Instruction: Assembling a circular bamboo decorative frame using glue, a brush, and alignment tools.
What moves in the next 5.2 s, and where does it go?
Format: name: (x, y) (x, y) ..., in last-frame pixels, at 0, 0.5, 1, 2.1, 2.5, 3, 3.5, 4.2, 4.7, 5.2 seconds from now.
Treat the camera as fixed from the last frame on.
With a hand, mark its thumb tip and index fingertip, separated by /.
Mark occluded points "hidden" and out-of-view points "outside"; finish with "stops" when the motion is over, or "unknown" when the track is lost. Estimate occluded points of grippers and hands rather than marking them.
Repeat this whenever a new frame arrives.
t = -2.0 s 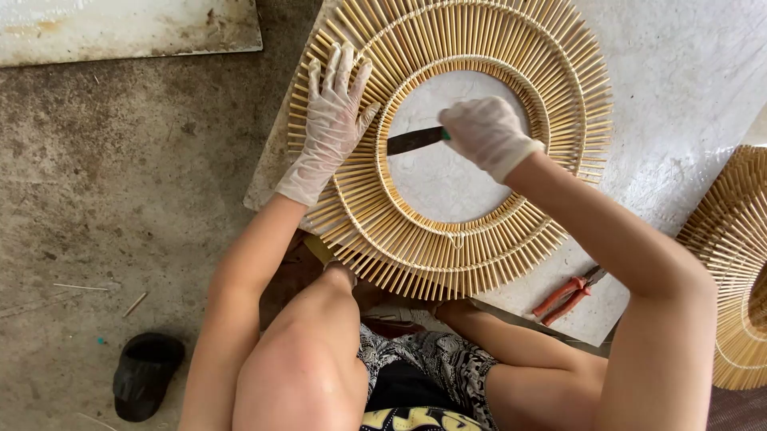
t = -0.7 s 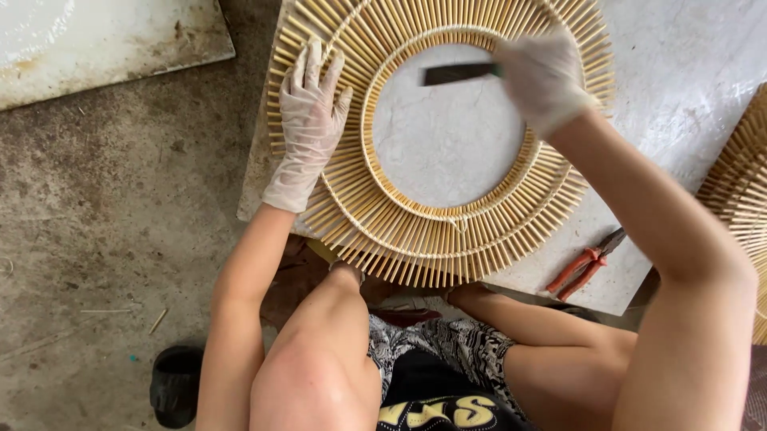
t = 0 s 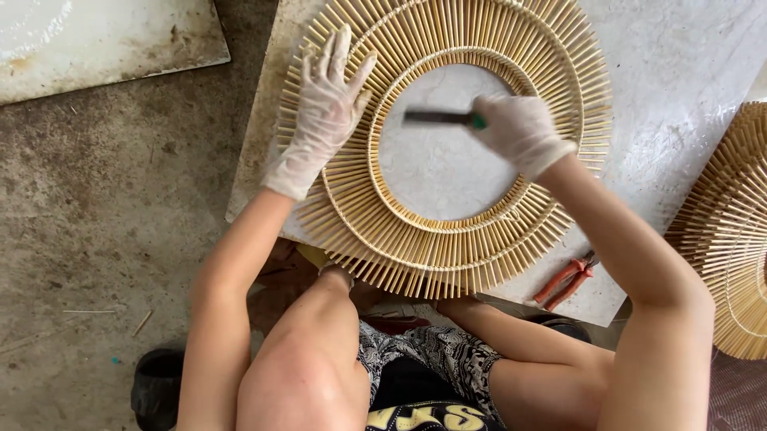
circular bamboo spoke frame: (446, 138) (447, 133) (448, 135) (450, 137) (438, 143) (436, 138) (438, 139) (438, 136) (444, 133) (463, 109)
green-handled scraper knife: (459, 119) (416, 134) (441, 122) (538, 89) (417, 131) (405, 146) (420, 127) (450, 113) (480, 118) (622, 175)
left hand: (365, 88)/(372, 47) (373, 83)/(373, 40) (377, 95)/(370, 43) (376, 130)/(373, 83) (365, 88)/(353, 35) (361, 85)/(349, 27) (362, 86)/(353, 28) (388, 74)/(393, 56) (399, 70)/(402, 50) (427, 68)/(429, 52)
right hand: (471, 126)/(495, 125) (453, 102)/(467, 109) (433, 129)/(423, 142) (535, 108)/(550, 108) (414, 142)/(405, 160) (404, 150)/(397, 167) (415, 130)/(400, 147) (438, 116)/(423, 113) (473, 115)/(455, 110) (618, 182)/(631, 186)

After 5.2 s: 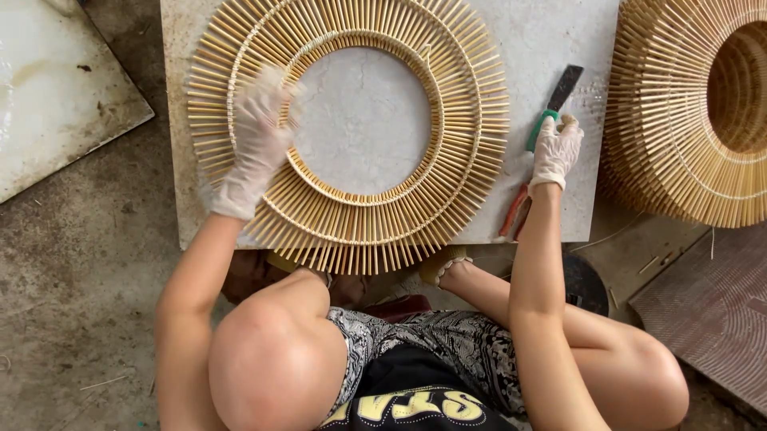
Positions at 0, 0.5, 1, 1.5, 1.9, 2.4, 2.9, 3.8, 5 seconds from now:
circular bamboo spoke frame: (354, 117) (355, 107) (365, 113) (365, 128) (357, 123) (363, 123) (354, 141) (311, 79) (351, 130)
left hand: (302, 97)/(298, 83) (286, 92)/(272, 59) (301, 173)/(276, 127) (305, 175)/(284, 130) (298, 165)/(275, 124) (316, 117)/(296, 62) (377, 233)/(399, 219) (223, 90)/(246, 63) (339, 89)/(328, 23)
right hand: (549, 118)/(566, 116) (430, 157)/(445, 143) (443, 66)/(444, 52) (361, 51)/(386, 48) (355, 47)/(380, 46) (411, 260)/(398, 283) (388, 300)/(379, 284) (369, 261)/(343, 260) outside

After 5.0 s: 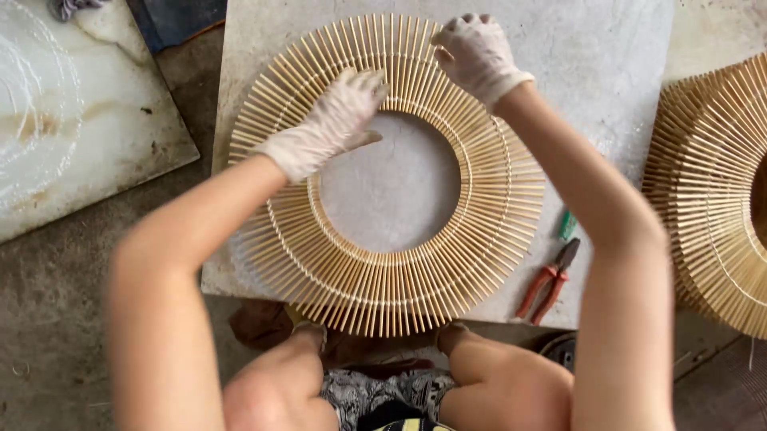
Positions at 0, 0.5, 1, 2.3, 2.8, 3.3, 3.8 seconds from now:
left hand: (380, 141)/(378, 84) (404, 126)/(403, 72) (403, 126)/(407, 69) (401, 132)/(399, 75) (403, 127)/(405, 73) (400, 128)/(402, 73) (404, 133)/(403, 75)
right hand: (436, 51)/(437, 41) (406, 29)/(406, 19) (437, 30)/(441, 20) (413, 32)/(411, 22) (412, 34)/(417, 40) (422, 35)/(426, 32) (421, 38)/(422, 36)

